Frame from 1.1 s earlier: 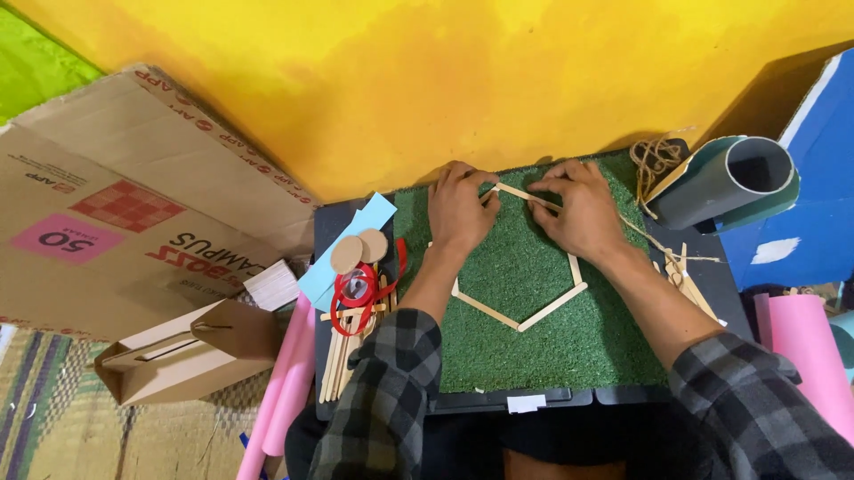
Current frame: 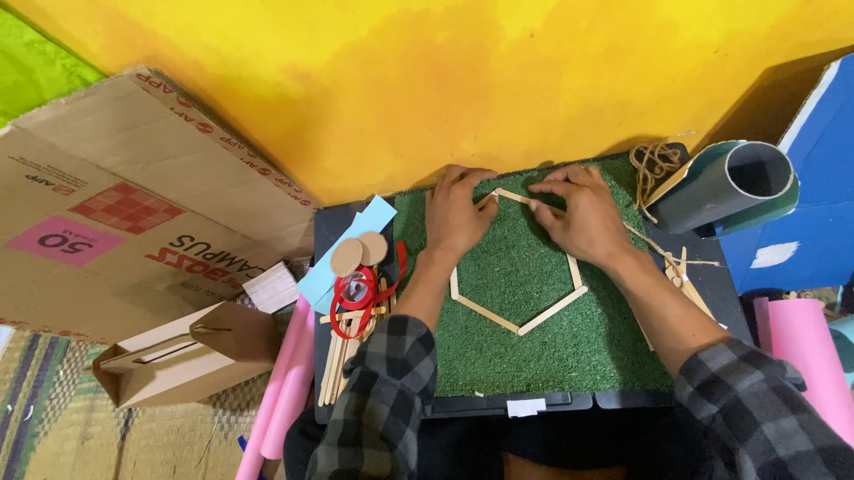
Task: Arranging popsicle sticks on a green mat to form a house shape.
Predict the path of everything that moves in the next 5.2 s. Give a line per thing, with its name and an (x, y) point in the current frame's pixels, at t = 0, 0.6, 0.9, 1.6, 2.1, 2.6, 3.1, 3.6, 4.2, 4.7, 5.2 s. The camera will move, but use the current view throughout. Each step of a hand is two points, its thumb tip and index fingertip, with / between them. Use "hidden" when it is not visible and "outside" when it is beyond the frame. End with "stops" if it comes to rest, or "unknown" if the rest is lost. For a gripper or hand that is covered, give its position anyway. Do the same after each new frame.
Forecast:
wooden popsicle stick: (572, 261) (572, 261) (572, 261) (572, 261) (572, 261) (572, 261) (572, 261) (572, 261) (570, 254) (556, 253) (549, 256)
wooden popsicle stick: (454, 277) (454, 277) (454, 277) (454, 277) (454, 277) (454, 277) (454, 277) (454, 277) (457, 274) (467, 273) (477, 273)
wooden popsicle stick: (552, 309) (552, 309) (552, 309) (552, 309) (546, 311) (544, 313) (547, 324) (610, 298) hidden hidden hidden
wooden popsicle stick: (487, 313) (487, 313) (487, 313) (485, 313) (487, 312) (487, 313) (489, 319) (481, 352) (455, 342) (440, 331) (440, 331)
left hand: (489, 200)/(494, 179) (460, 307)/(447, 260) (504, 343)/(500, 308) (514, 340)/(512, 322) (515, 344)/(513, 325) (510, 344)/(512, 326) (501, 339)/(509, 333) (495, 373)/(503, 374) (466, 300)/(448, 274) (450, 288)/(460, 256) (479, 274)/(484, 270)
right hand: (540, 208)/(534, 193) (590, 305)/(597, 270) (584, 317)/(592, 282) (581, 316)/(590, 282) (563, 320)/(548, 299) (557, 316)/(549, 310) (560, 328)/(558, 326) (621, 319)/(622, 304) (566, 288)/(580, 272) (564, 278)/(562, 247) (552, 270)/(543, 259)

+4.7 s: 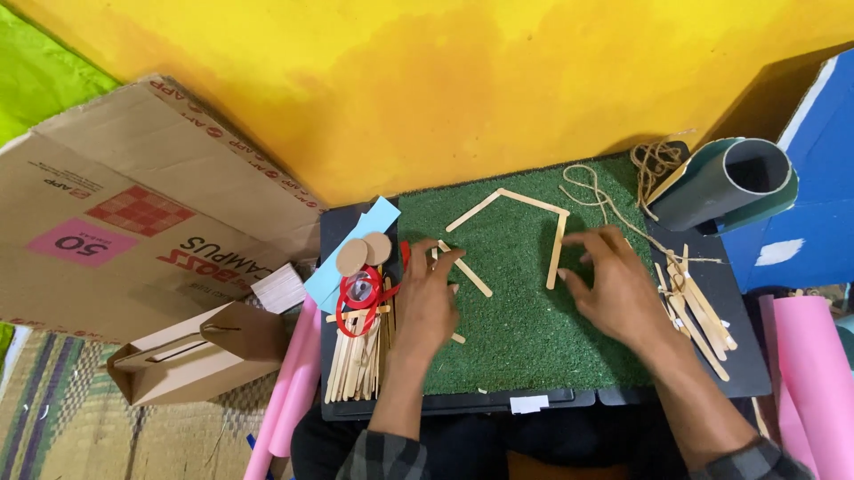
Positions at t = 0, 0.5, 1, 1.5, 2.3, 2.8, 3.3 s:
wooden popsicle stick: (556, 251) (551, 255) (549, 257) (542, 251) stops
wooden popsicle stick: (466, 269) (476, 271) (471, 273) (474, 273) (479, 263) (485, 252) (485, 254)
left hand: (453, 287)/(463, 256) (482, 273)/(487, 269) (475, 282)/(477, 279) (481, 276)/(483, 277) (485, 269)/(482, 268) (475, 250)/(474, 217) (454, 236)/(451, 211)
right hand: (567, 277)/(565, 246) (555, 269)/(546, 258) (571, 252)/(565, 228) (549, 250)/(545, 246) (559, 234)/(551, 216) (565, 218)/(561, 198) (561, 222)/(563, 196)

